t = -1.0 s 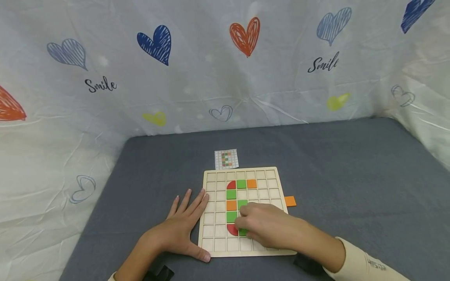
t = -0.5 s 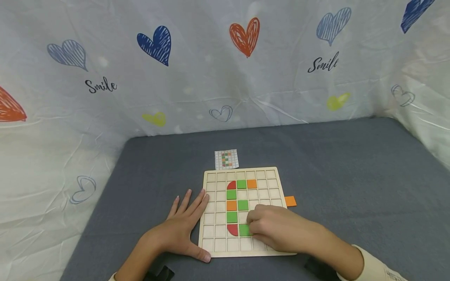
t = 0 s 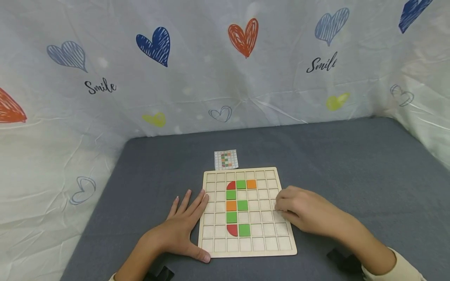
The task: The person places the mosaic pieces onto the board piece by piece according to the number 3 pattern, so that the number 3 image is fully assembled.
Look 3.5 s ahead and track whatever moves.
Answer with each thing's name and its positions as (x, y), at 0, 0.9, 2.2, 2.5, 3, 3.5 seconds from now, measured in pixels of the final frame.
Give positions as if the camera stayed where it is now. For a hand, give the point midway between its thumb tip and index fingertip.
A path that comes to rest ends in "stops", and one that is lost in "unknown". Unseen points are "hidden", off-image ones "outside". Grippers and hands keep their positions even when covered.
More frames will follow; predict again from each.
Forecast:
orange square mosaic tile: (290, 201) (290, 201) (265, 221) (258, 228) stops
right hand: (280, 215) (289, 205) (267, 226) (260, 232) stops

